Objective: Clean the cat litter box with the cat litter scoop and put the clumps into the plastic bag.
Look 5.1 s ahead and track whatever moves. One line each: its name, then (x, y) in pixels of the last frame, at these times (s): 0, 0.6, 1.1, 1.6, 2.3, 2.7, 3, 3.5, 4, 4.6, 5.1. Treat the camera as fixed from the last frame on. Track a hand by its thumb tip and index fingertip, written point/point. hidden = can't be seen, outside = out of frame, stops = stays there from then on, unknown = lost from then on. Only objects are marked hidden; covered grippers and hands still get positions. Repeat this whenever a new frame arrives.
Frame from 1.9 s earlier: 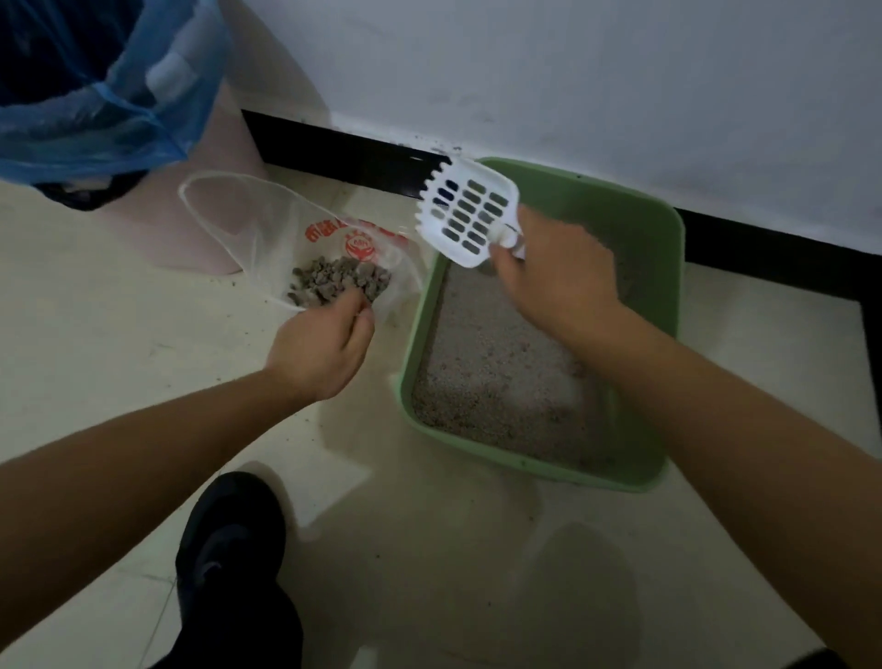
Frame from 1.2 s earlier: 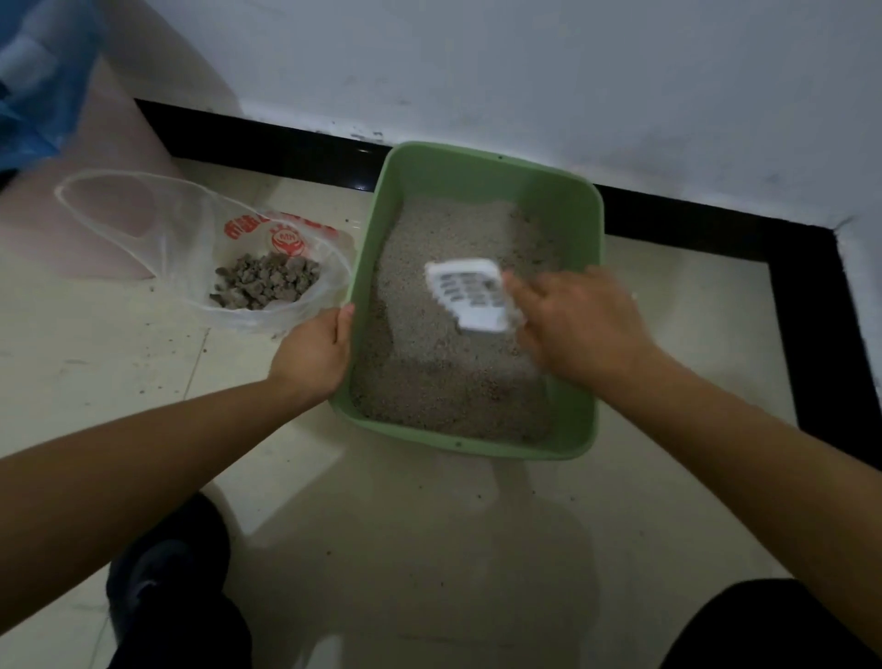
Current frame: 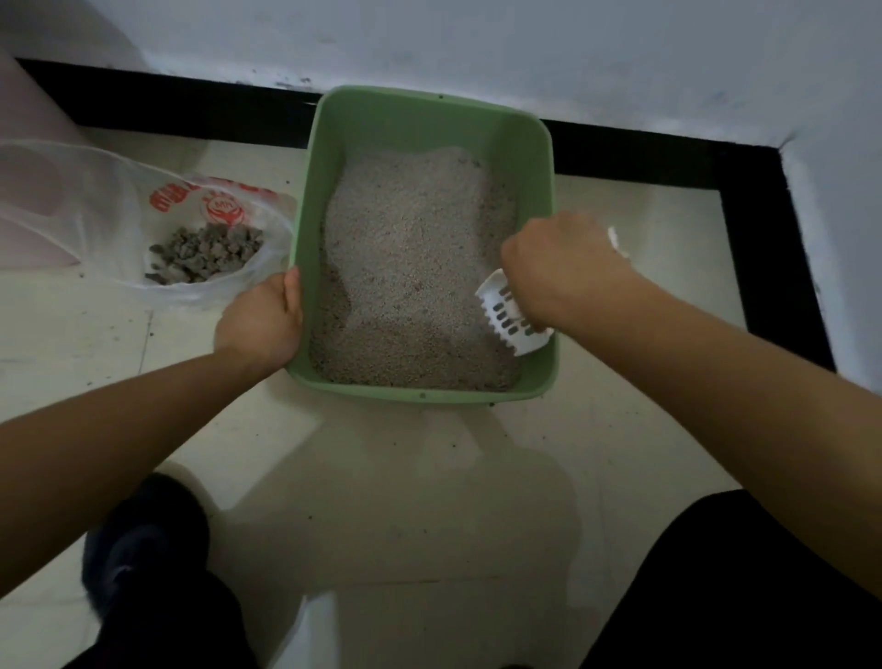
white slotted litter scoop: (515, 312) (516, 343) (435, 354) (398, 331) (440, 264) (474, 288) (478, 290) (481, 294) (475, 307) (453, 310) (320, 182)
left hand: (295, 262)/(293, 306) (294, 264)/(294, 307) (295, 265)/(294, 313) (292, 258)/(295, 301) (291, 259)/(290, 312) (292, 260)/(291, 310) (293, 260)/(294, 311) (294, 261)/(292, 311) (293, 259)/(293, 307) (290, 266)/(293, 313) (176, 306)/(145, 260)
right hand: (536, 272)/(548, 276) (526, 341)/(559, 331) (426, 363)/(456, 372) (390, 336)/(416, 357) (461, 303)/(486, 326) (488, 331)/(507, 356) (489, 334)/(516, 360) (492, 339)/(509, 360) (489, 340)/(500, 358) (469, 344)/(481, 360) (353, 224)/(361, 229)

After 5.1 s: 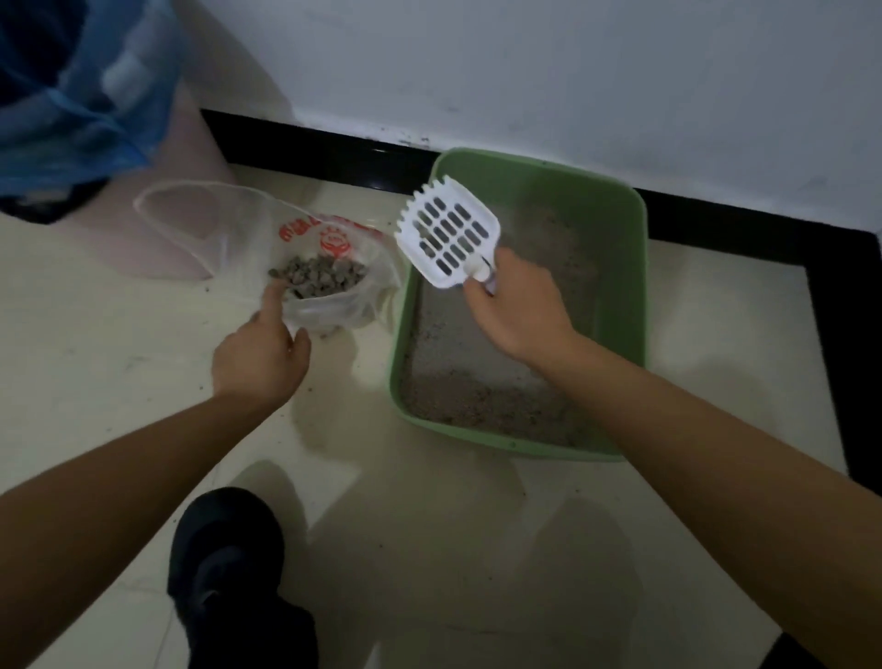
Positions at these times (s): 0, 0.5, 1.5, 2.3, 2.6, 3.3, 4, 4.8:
white slotted litter scoop: (451, 236) (362, 197) (468, 233) (585, 400) (514, 395) (464, 359) (510, 288) (506, 320)
left hand: (298, 329)/(279, 286) (311, 328)/(305, 314) (399, 303)/(391, 337) stops
right hand: (474, 275)/(478, 280) (421, 238)/(404, 186) (508, 261)/(504, 245) (602, 396)/(635, 383) (525, 399)/(556, 406) (483, 370)/(488, 388) (537, 319)/(533, 332) (538, 344)/(543, 355)

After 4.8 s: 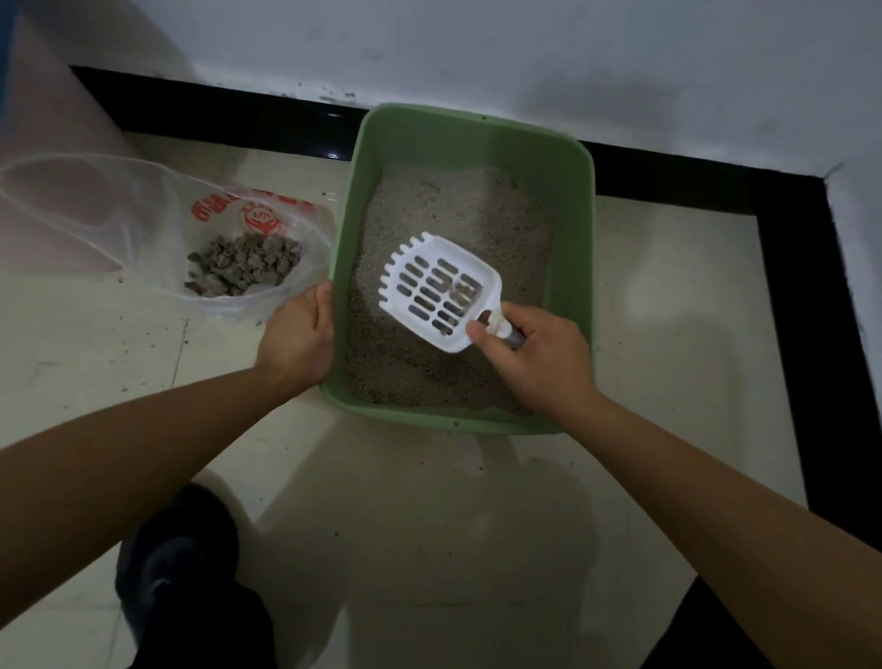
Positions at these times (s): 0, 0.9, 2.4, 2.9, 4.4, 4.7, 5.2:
white slotted litter scoop: (444, 294) (472, 333) (442, 310) (480, 360) (418, 269) (430, 282) (400, 306)
left hand: (325, 280)/(331, 316) (326, 279)/(327, 322) (304, 316)/(322, 373) (321, 310)/(315, 364) (321, 310)/(318, 361) (321, 310)/(320, 362) (308, 310)/(318, 362)
right hand: (477, 318)/(486, 328) (506, 344)/(510, 337) (473, 314)/(497, 306) (501, 354)/(525, 343) (446, 294)/(447, 298) (451, 299)/(452, 299) (426, 320)/(436, 329)

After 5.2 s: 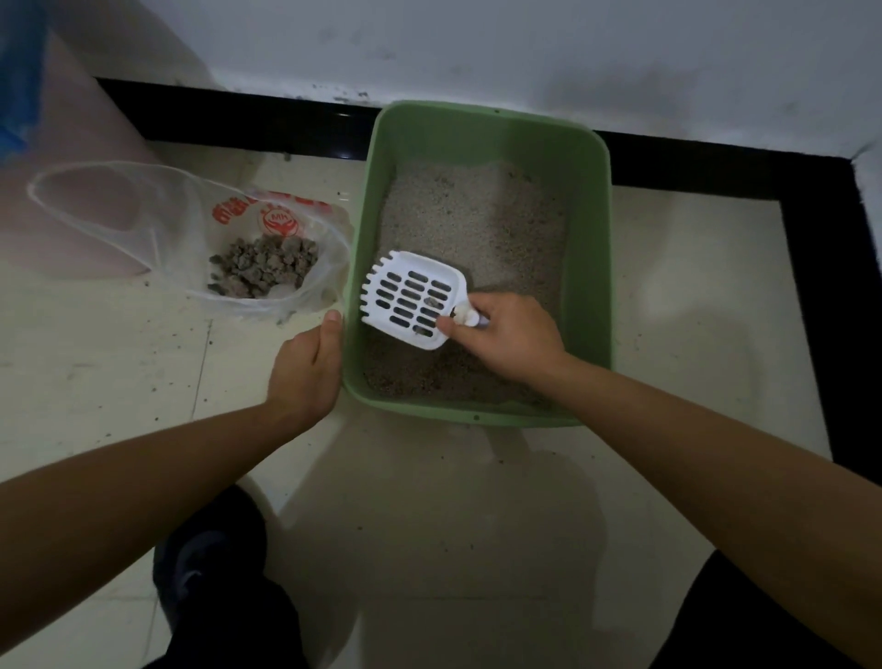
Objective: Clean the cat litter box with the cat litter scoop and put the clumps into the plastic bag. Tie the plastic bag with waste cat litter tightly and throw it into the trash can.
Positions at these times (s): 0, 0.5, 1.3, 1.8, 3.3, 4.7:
white slotted litter scoop: (418, 301) (413, 290) (246, 229) (454, 142) (617, 282) (617, 282)
translucent plastic bag with red print: (248, 246) (248, 246) (223, 265) (233, 240) (224, 245) (207, 274)
left hand: (327, 307)/(338, 359) (239, 281)/(271, 349) (238, 319)/(253, 347) (374, 261)/(347, 290) (135, 215)/(62, 238) (126, 321)/(66, 243)
right hand: (444, 314)/(453, 324) (434, 304)/(451, 316) (343, 265)/(305, 219) (469, 214)/(502, 159) (293, 246)/(304, 208) (289, 208)/(378, 165)

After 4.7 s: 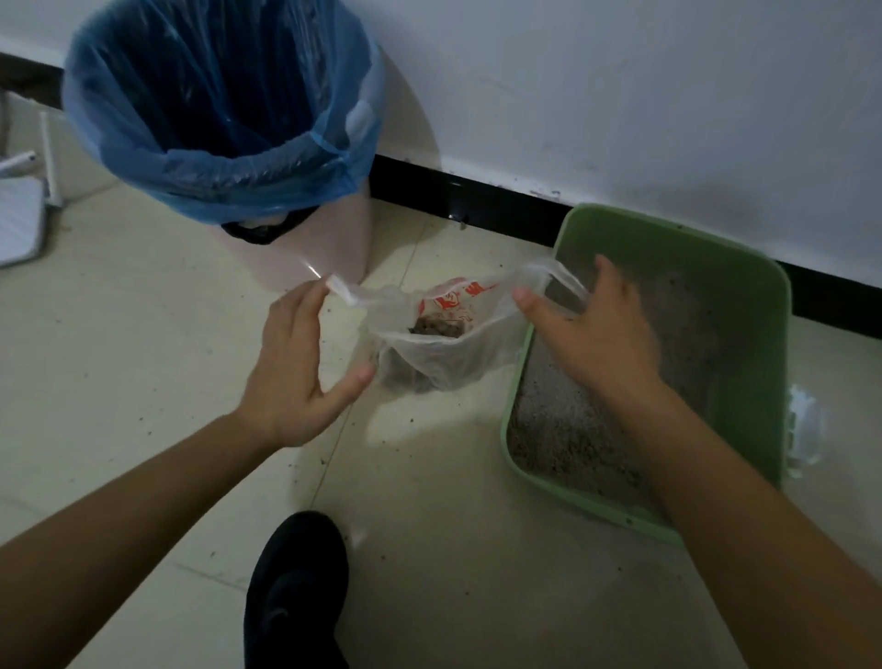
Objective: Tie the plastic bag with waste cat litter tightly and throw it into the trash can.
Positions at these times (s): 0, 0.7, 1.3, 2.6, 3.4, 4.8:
translucent plastic bag with red print: (441, 334) (458, 305) (441, 314) (450, 322) (465, 318) (439, 325)
left hand: (375, 360)/(338, 284) (429, 273)/(397, 218) (345, 241)/(349, 241) (469, 289)/(478, 289) (450, 263)/(470, 278) (410, 253)/(400, 246)
right hand: (519, 292)/(587, 265) (492, 251)/(534, 244) (470, 245)/(479, 259) (489, 309)/(493, 296) (475, 195)/(473, 202) (453, 297)/(452, 289)

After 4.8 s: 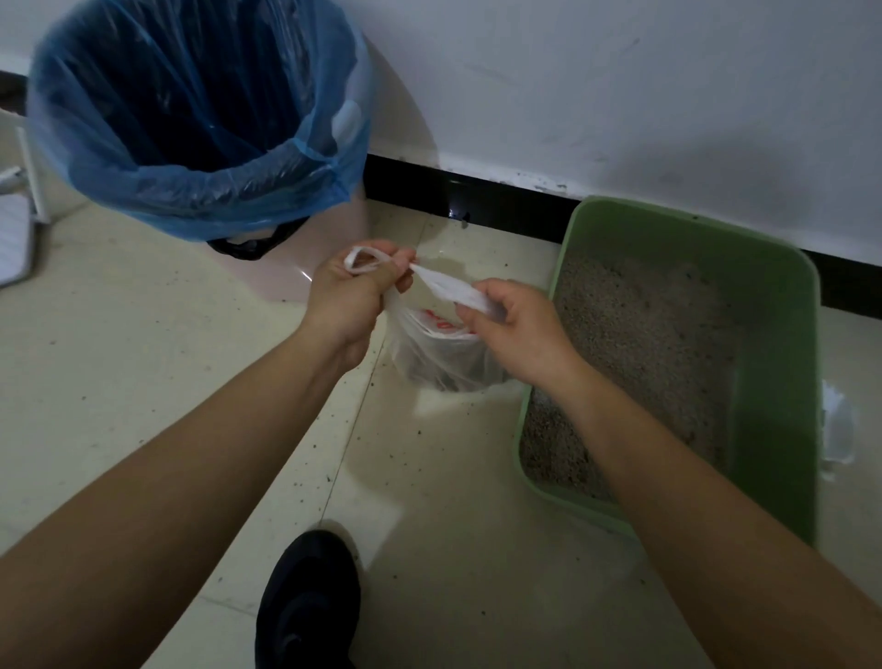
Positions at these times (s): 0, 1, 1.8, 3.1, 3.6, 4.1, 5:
translucent plastic bag with red print: (444, 338) (456, 341) (433, 371) (381, 365) (383, 374) (389, 375) (390, 372)
left hand: (409, 262)/(399, 255) (342, 279)/(351, 292) (290, 278)/(314, 311) (342, 322)/(352, 331) (355, 344)/(366, 363) (364, 355)/(380, 347) (373, 323)/(383, 340)
right hand: (457, 307)/(456, 298) (494, 258)/(506, 284) (523, 234)/(530, 279) (397, 327)/(393, 327) (396, 352)/(393, 329) (398, 341)/(398, 358) (376, 278)/(376, 289)

